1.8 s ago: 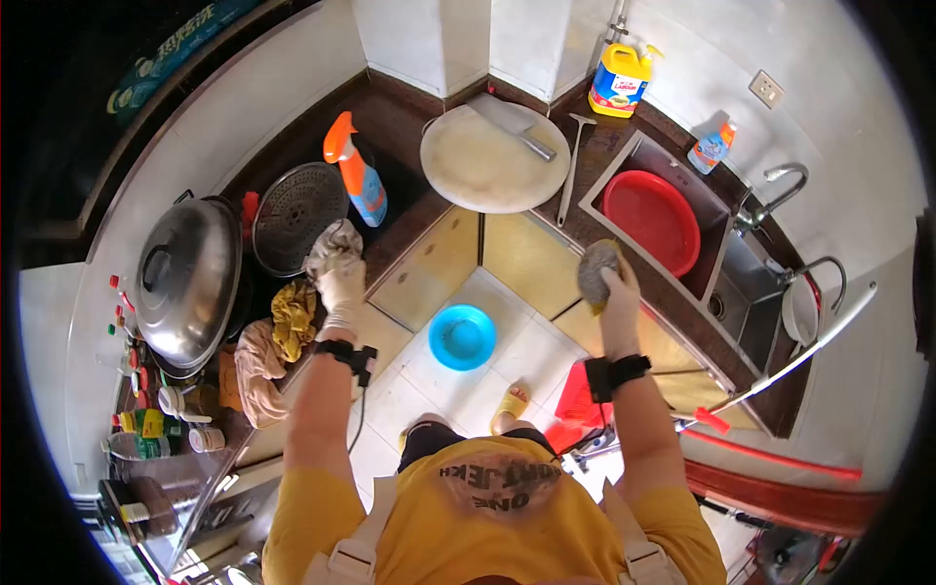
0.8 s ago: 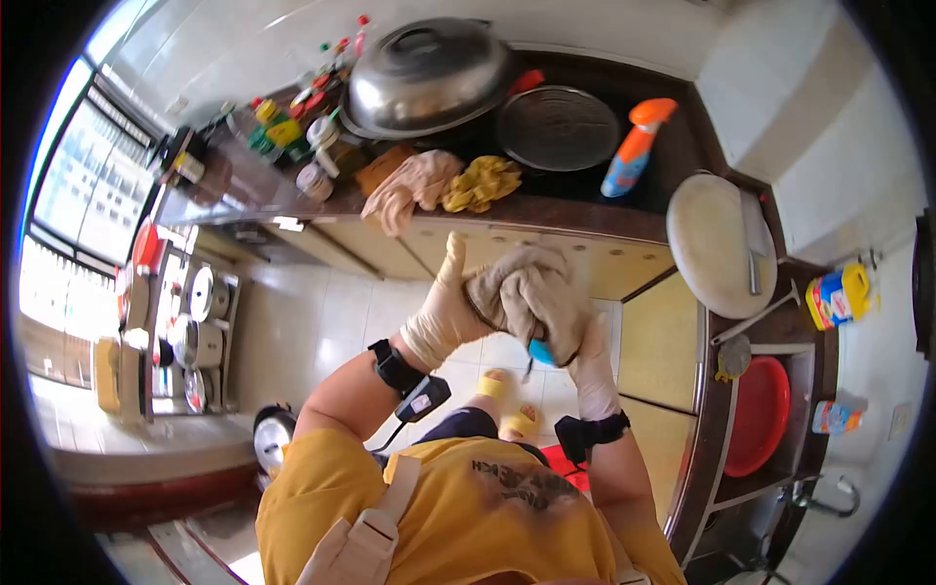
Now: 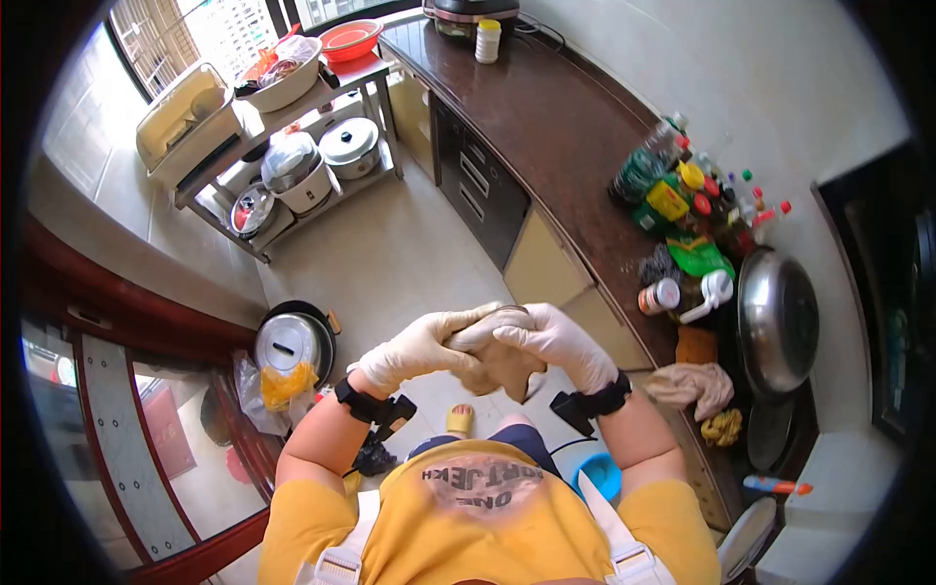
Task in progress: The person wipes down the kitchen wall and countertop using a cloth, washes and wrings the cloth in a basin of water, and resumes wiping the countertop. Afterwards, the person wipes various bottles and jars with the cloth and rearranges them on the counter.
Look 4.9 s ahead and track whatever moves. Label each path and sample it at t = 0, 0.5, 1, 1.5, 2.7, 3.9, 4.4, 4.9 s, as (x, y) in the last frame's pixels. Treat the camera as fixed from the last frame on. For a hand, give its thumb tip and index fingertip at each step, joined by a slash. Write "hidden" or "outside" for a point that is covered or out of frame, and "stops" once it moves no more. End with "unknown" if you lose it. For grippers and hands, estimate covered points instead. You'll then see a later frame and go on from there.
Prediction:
beige cloth with brown trim: (500, 355) (523, 100) (637, 44) (781, 44) (776, 33) (816, 99) (777, 72) (739, 107)
left hand: (480, 369)/(494, 302) (527, 96)/(534, 87) (525, 67)/(524, 56) (514, 74)/(520, 61) (518, 84)/(525, 70) stops
right hand: (500, 329)/(484, 325) (554, 119)/(547, 114) (642, 16)/(640, 16) (750, 3)/(760, 16) outside/(765, 3) (791, 65)/(802, 62) (745, 41)/(757, 38) (724, 79)/(730, 81)

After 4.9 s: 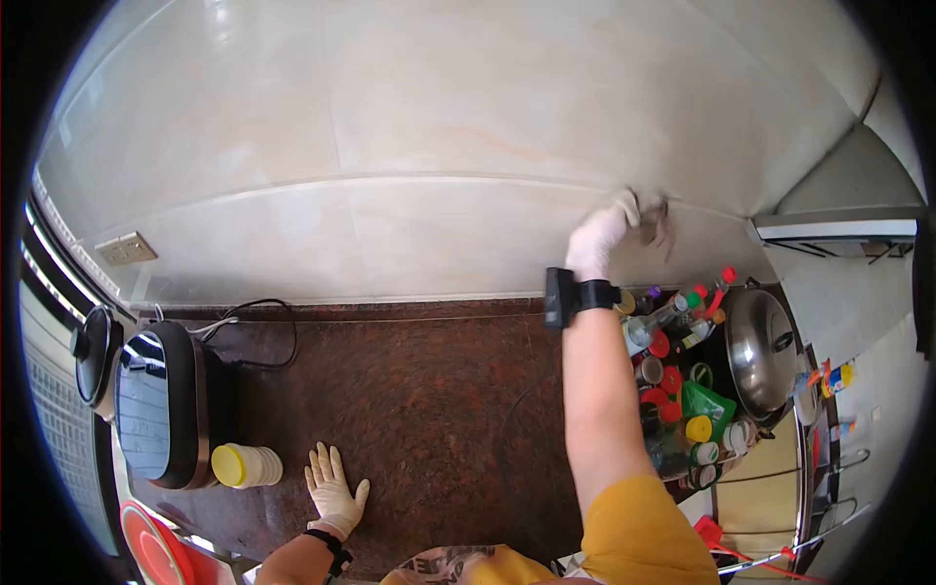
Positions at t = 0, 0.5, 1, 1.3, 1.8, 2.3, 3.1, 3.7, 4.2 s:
beige cloth with brown trim: (646, 219) (473, 233) (229, 174) (329, 276) (329, 453) (409, 442) (212, 203) (466, 245) (682, 191)
left hand: (366, 481)/(330, 446) (365, 481)/(328, 447) (359, 483)/(323, 449) (355, 484)/(320, 450) (321, 491)/(279, 423) (405, 456)/(407, 442) (234, 169)/(220, 169) (483, 259)/(475, 211) (687, 209)/(702, 174)
right hand: (618, 199)/(621, 189) (471, 218)/(485, 199) (232, 176)/(216, 169) (310, 286)/(304, 285) (340, 408)/(322, 406) (387, 453)/(386, 450) (509, 479)/(513, 444) (521, 478)/(527, 447) (534, 479)/(535, 453)

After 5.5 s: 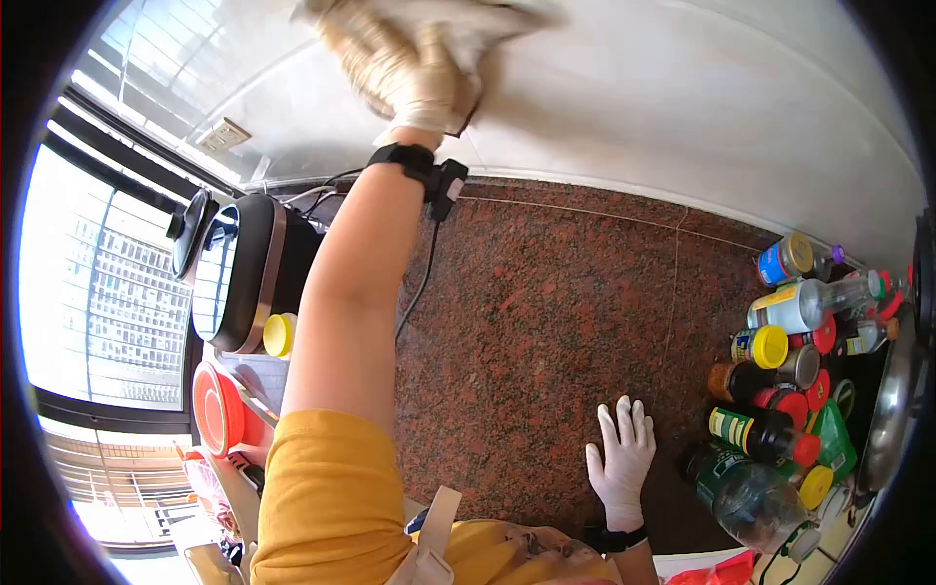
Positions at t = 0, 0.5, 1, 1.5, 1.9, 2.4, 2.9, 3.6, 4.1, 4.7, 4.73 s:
beige cloth with brown trim: (439, 51) (432, 159) (565, 186) (504, 191) (499, 172) (400, 74) (437, 118) (548, 65) (549, 40) (612, 162) (619, 147)
left hand: (454, 26)/(386, 5) (444, 168)/(431, 169) (579, 167)/(563, 157) (505, 159)/(503, 157) (489, 145)/(496, 145) (411, 71)/(391, 57) (429, 101)/(432, 101) (512, 52)/(516, 54) (566, 44)/(581, 40) (636, 137)/(635, 145) (630, 116)/(633, 125)

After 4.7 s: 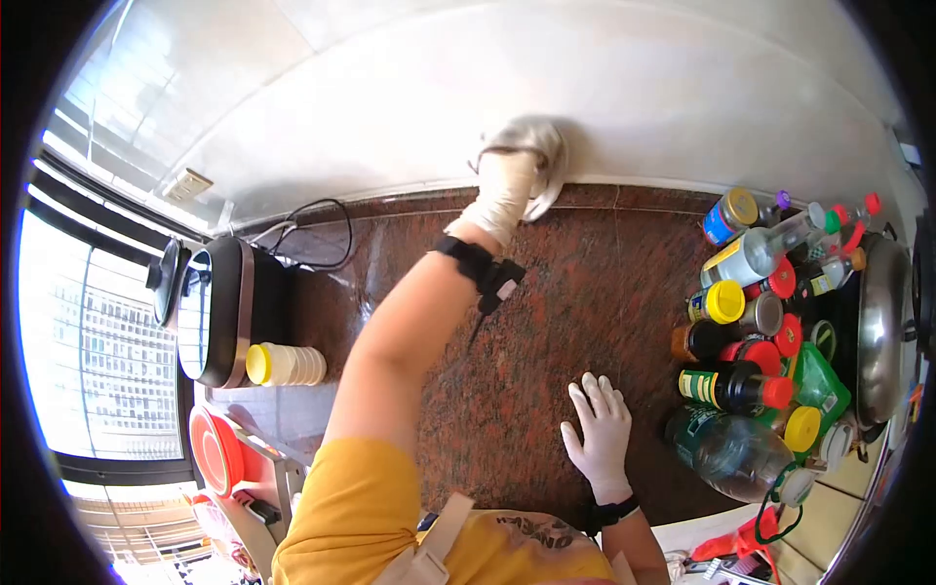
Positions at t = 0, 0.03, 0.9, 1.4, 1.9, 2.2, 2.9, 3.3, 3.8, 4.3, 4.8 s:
beige cloth with brown trim: (529, 156) (530, 141) (550, 149) (569, 55) (632, 194) (686, 195) (417, 211) (358, 234) (422, 233) (383, 208) (611, 259)
left hand: (547, 129)/(549, 137) (536, 111)/(542, 118) (546, 132)/(542, 136) (592, 24)/(577, 16) (663, 212)/(660, 188) (674, 215)/(673, 205) (391, 203)/(391, 206) (345, 232)/(348, 233) (417, 237)/(414, 226) (360, 198)/(358, 207) (582, 245)/(573, 202)

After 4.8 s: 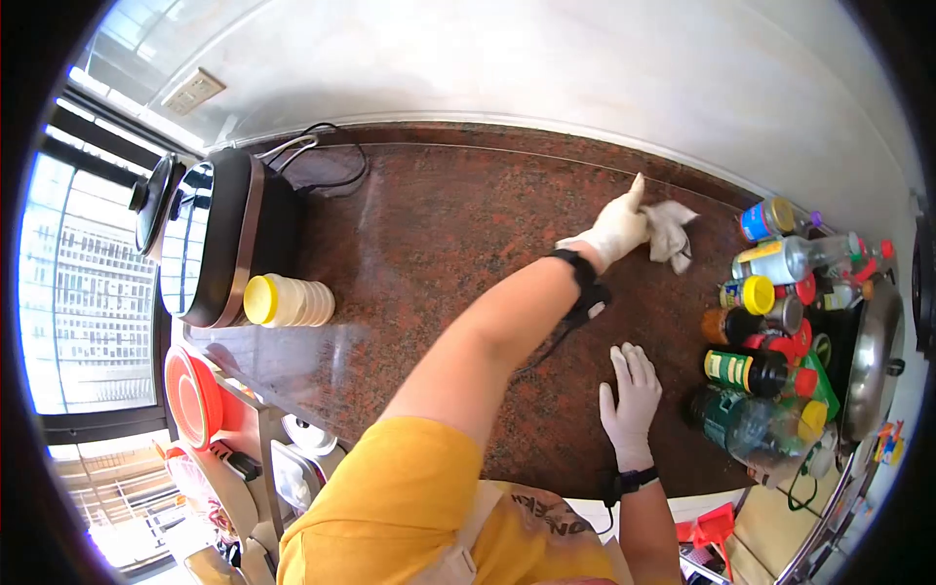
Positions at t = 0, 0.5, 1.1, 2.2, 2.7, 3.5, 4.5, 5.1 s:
beige cloth with brown trim: (665, 233) (464, 171) (707, 250) (612, 342) (380, 319) (658, 405) (660, 478) (773, 504)
left hand: (640, 213)/(637, 169) (497, 167)/(450, 146) (694, 270)/(719, 240) (603, 354)/(625, 330) (401, 322)/(367, 294) (642, 421)/(664, 419) (663, 478)/(678, 470) (784, 501)/(789, 488)
right hand: (607, 382)/(618, 348) (617, 383)/(630, 351) (618, 388)/(634, 354) (619, 404)/(622, 378) (615, 441)/(632, 410) (600, 515)/(625, 496) (660, 568)/(676, 558) outside

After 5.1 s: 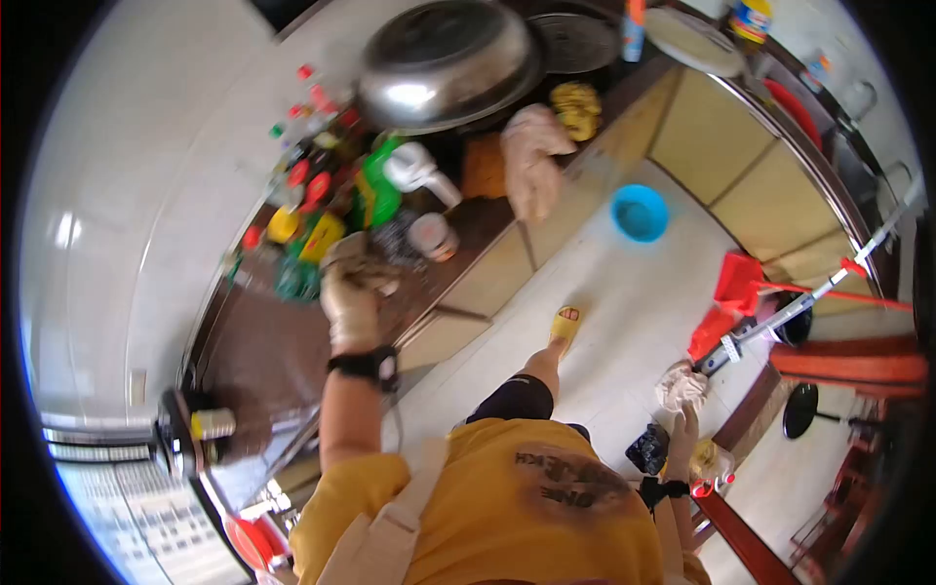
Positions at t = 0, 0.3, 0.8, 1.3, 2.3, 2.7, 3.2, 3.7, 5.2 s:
beige cloth with brown trim: (361, 265) (514, 78) (796, 124) (815, 110) (783, 115) (792, 110) (782, 122) (787, 105) (791, 105)
left hand: (347, 254)/(362, 238) (488, 79)/(516, 57) (787, 103)/(797, 110) (814, 105)/(805, 89) (786, 106)/(783, 116) (793, 113)/(796, 119) (779, 117)/(771, 115) (780, 102)/(785, 114) (783, 93)/(779, 90)
right hand: (680, 412)/(684, 399) (724, 327)/(727, 314) (796, 276)/(797, 272) (818, 117)/(814, 113) (785, 114)/(780, 111) (795, 97)/(791, 98) (788, 127)/(786, 120) (791, 90)/(787, 88) (806, 108)/(803, 105)

